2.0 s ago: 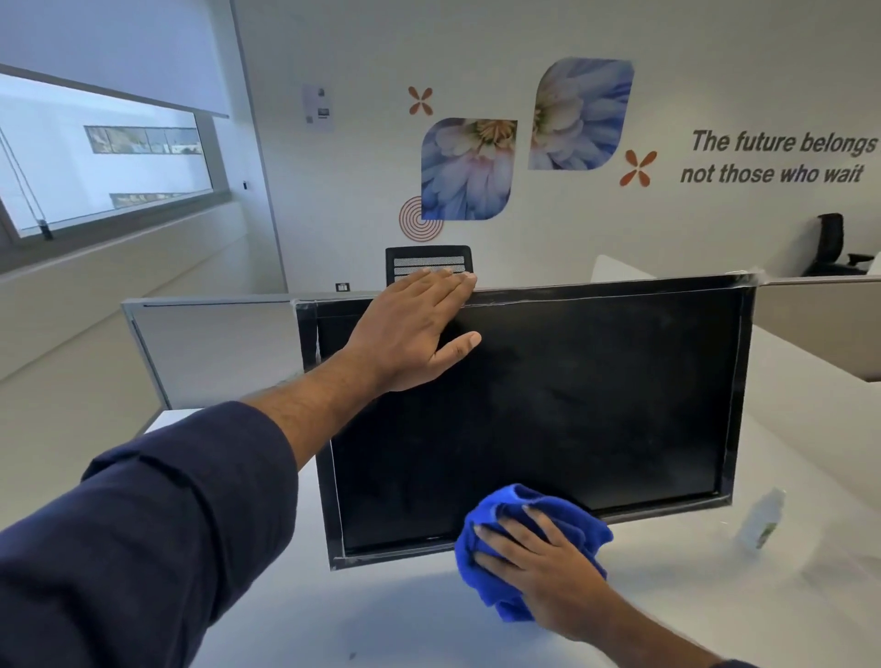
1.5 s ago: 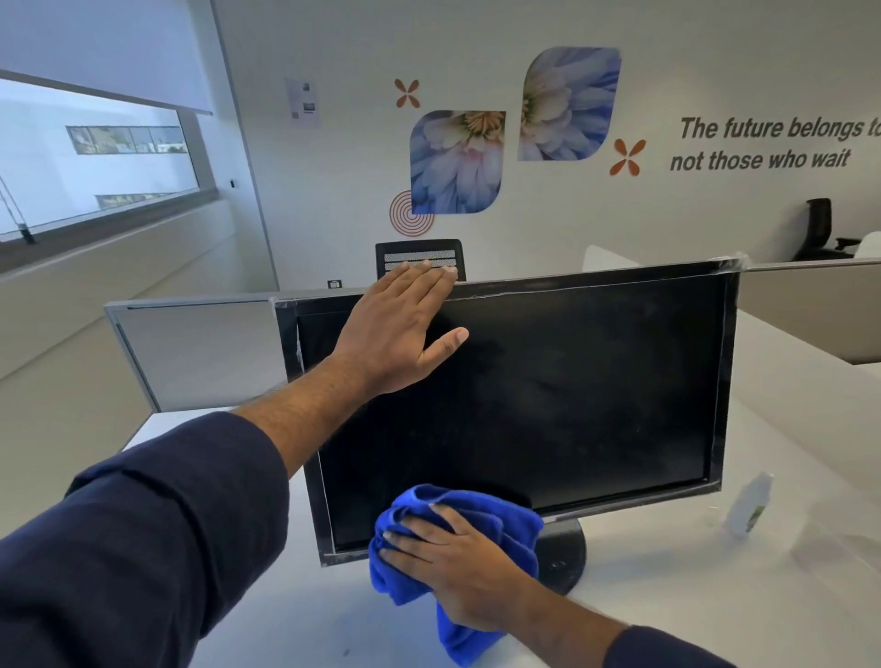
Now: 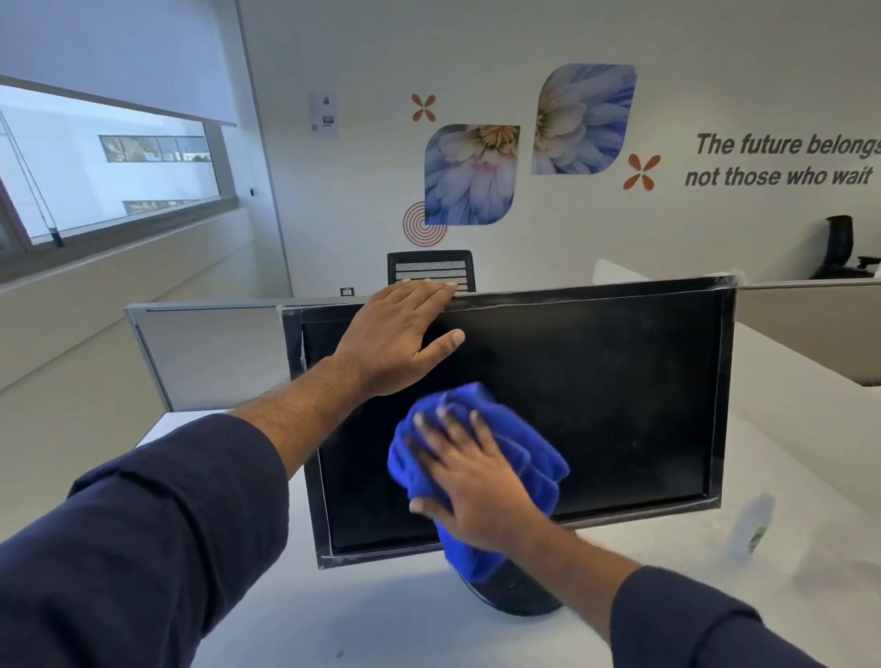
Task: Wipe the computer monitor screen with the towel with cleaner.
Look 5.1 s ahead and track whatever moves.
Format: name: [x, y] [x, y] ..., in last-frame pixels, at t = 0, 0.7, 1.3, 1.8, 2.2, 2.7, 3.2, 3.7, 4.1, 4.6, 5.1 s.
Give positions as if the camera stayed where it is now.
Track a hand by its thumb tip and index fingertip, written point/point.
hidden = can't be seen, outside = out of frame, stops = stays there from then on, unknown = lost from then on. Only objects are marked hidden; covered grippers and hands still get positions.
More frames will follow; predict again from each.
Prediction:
blue microfiber towel: [479, 471] [509, 398] [597, 393] [511, 409] [501, 497] [593, 523] [524, 538] [624, 553] [561, 545] [650, 554] [662, 396]
left hand: [458, 329]/[447, 285] [462, 342]/[455, 283] [465, 351]/[455, 281] [447, 349]/[451, 284] [448, 349]/[451, 286] [453, 345]/[455, 285] [453, 347]/[453, 287] [455, 347]/[455, 288] [454, 348]/[455, 285] [506, 344]/[495, 279] [577, 307]/[563, 270]
right hand: [413, 496]/[407, 432] [450, 368]/[443, 327] [598, 346]/[625, 319] [455, 393]/[449, 354] [460, 516]/[420, 492] [566, 543]/[527, 516] [472, 550]/[454, 539] [582, 541]/[558, 528] [520, 542]/[498, 532] [605, 519]/[591, 506] [652, 338]/[657, 322]

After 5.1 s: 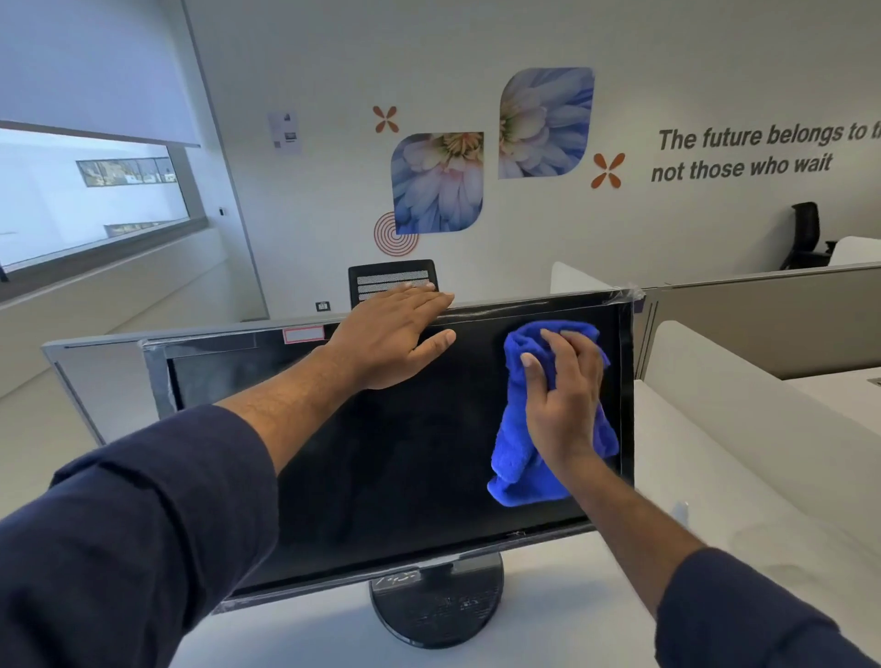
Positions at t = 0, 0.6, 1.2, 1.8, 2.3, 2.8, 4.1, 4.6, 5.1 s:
blue microfiber towel: [548, 413] [472, 504] [433, 467] [531, 429] [422, 501] [538, 501] [519, 551] [565, 577] [587, 413]
left hand: [450, 329]/[447, 289] [451, 334]/[445, 289] [458, 343]/[446, 286] [461, 342]/[446, 288] [453, 341]/[440, 290] [461, 343]/[444, 292] [459, 346]/[442, 292] [467, 352]/[450, 289] [505, 346]/[491, 288]
right hand: [533, 355]/[544, 336] [427, 531]/[394, 496] [357, 485]/[345, 433] [492, 391]/[509, 351] [367, 532]/[334, 499] [506, 524]/[453, 505] [464, 550]/[440, 543] [552, 513]/[547, 487] [580, 350]/[592, 334]

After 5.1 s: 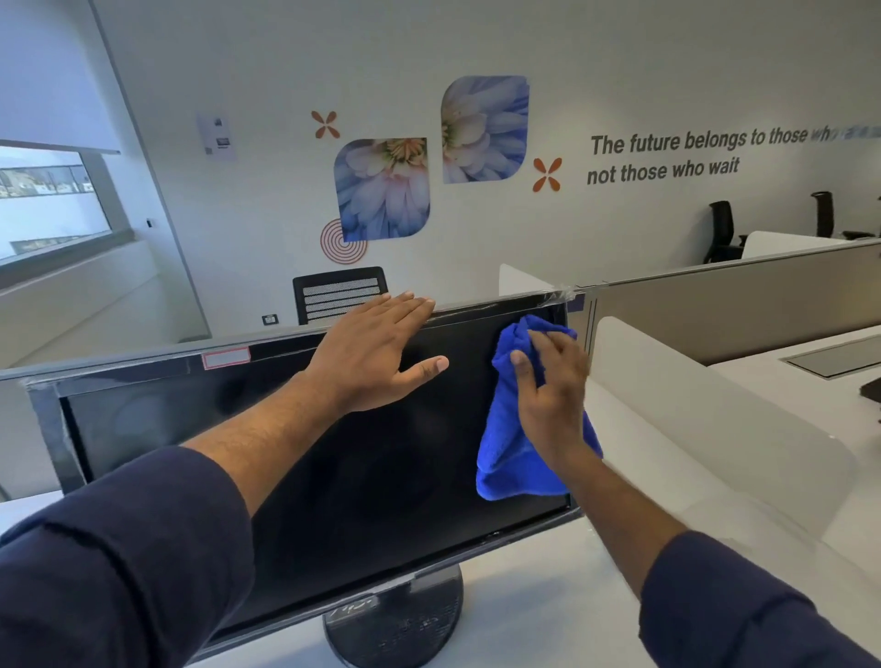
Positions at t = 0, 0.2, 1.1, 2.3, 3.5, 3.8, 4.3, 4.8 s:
blue microfiber towel: [531, 416] [531, 426] [471, 415] [537, 565] [503, 645] [530, 530] [470, 613] [449, 614]
right hand: [521, 353]/[532, 337] [517, 391]/[525, 354] [408, 384]/[430, 340] [506, 589]/[472, 551] [476, 565]/[450, 544] [539, 456]/[533, 426] [451, 531]/[431, 508] [405, 604]/[373, 592]

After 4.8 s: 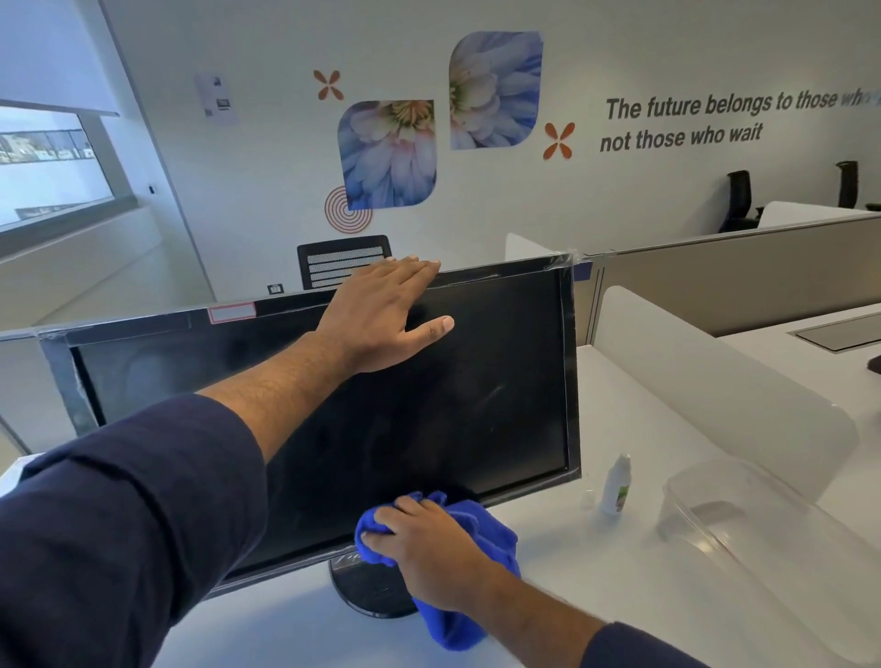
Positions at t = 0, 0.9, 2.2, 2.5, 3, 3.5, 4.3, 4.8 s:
blue microfiber towel: [447, 562] [505, 498] [425, 575] [426, 578] [422, 580] [370, 587] outside outside
left hand: [449, 314]/[432, 260] [450, 313]/[431, 260] [447, 320]/[431, 257] [374, 355]/[363, 278] [168, 391]/[126, 311] [172, 396]/[112, 319] [165, 395]/[113, 322] [154, 389]/[110, 314]
right hand: [406, 552]/[375, 541] [458, 502]/[438, 486] [384, 562]/[358, 534] [383, 587]/[356, 553] [384, 602]/[363, 559] [318, 618]/[299, 577] [183, 618]/[155, 609] [196, 604]/[172, 594]

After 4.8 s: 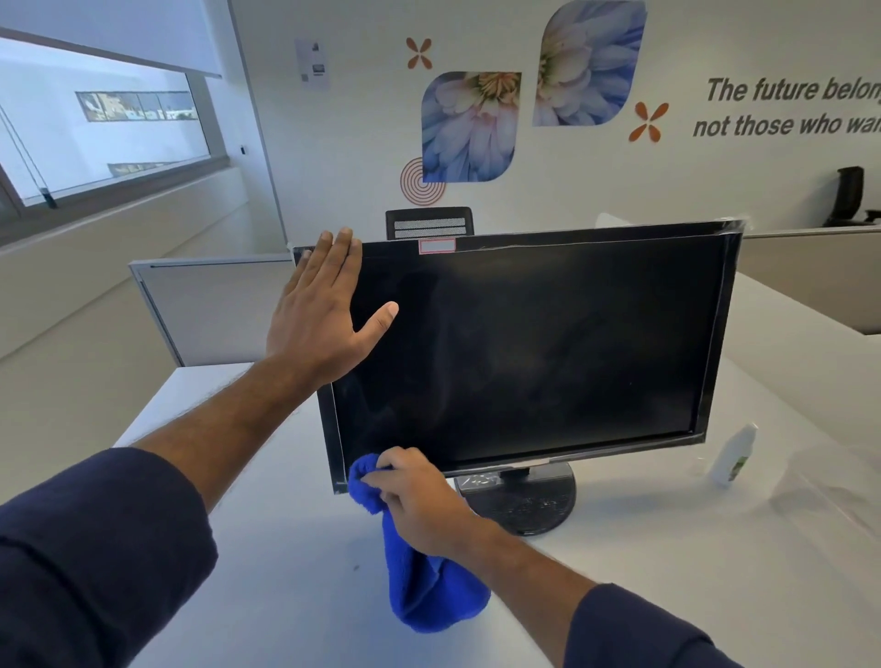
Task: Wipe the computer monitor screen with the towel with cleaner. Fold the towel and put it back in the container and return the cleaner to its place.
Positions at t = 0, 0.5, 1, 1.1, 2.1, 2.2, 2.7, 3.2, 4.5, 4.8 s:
blue microfiber towel: [420, 554] [474, 490] [507, 494] [511, 489] [670, 570] [685, 588] [705, 571] [739, 543] [709, 482] [707, 600]
left hand: [390, 299]/[352, 235] [465, 458]/[446, 403] [482, 482]/[487, 462] [482, 473]/[492, 460] [583, 503]/[581, 498] [651, 493]/[630, 483] [615, 491]/[646, 486] [687, 458]/[707, 452] [620, 467]/[638, 460] outside/[654, 658]
right hand: [389, 484]/[365, 474] [465, 436]/[483, 396] [555, 460]/[572, 410] [571, 463]/[594, 409] [670, 506]/[655, 497] [669, 514]/[654, 500] [722, 489]/[706, 487] [703, 434]/[701, 448] [788, 466]/[767, 454] [805, 640]/[780, 627]

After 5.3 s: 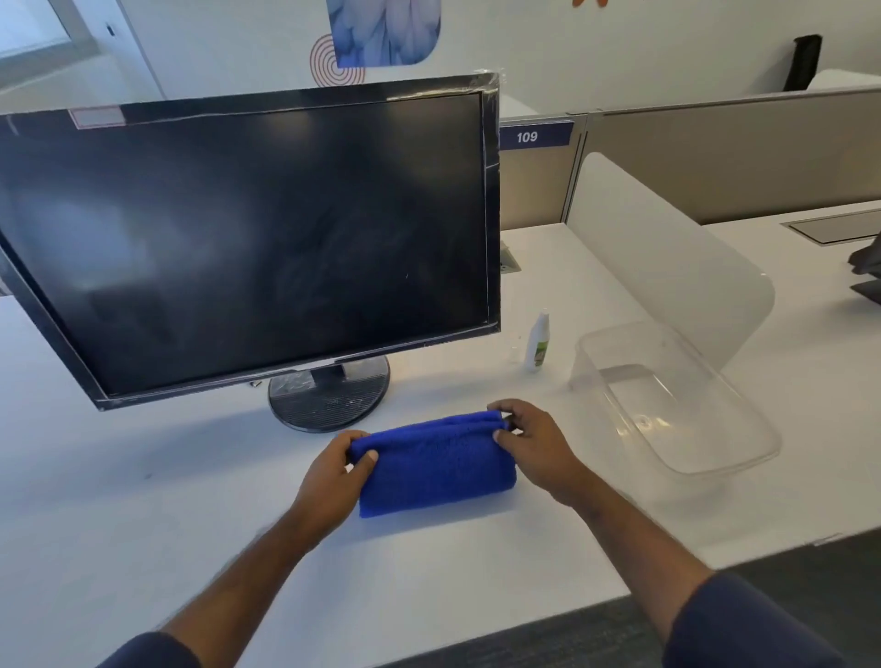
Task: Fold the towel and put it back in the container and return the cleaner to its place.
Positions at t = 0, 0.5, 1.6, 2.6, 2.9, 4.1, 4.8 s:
blue microfiber towel: [435, 464] [428, 460] [473, 469] [536, 422] [639, 382] [653, 414] [660, 423]
left hand: [370, 451]/[376, 444] [373, 440]/[362, 436] [443, 441]/[470, 413] [502, 434]/[510, 395] [609, 402]/[606, 356] [654, 426]/[634, 406] [617, 373]/[620, 361]
right hand: [501, 432]/[487, 411] [484, 423]/[487, 390] [486, 484]/[468, 459] [564, 429]/[531, 387] [665, 389]/[638, 328] [675, 441]/[654, 417] [646, 387]/[643, 370]

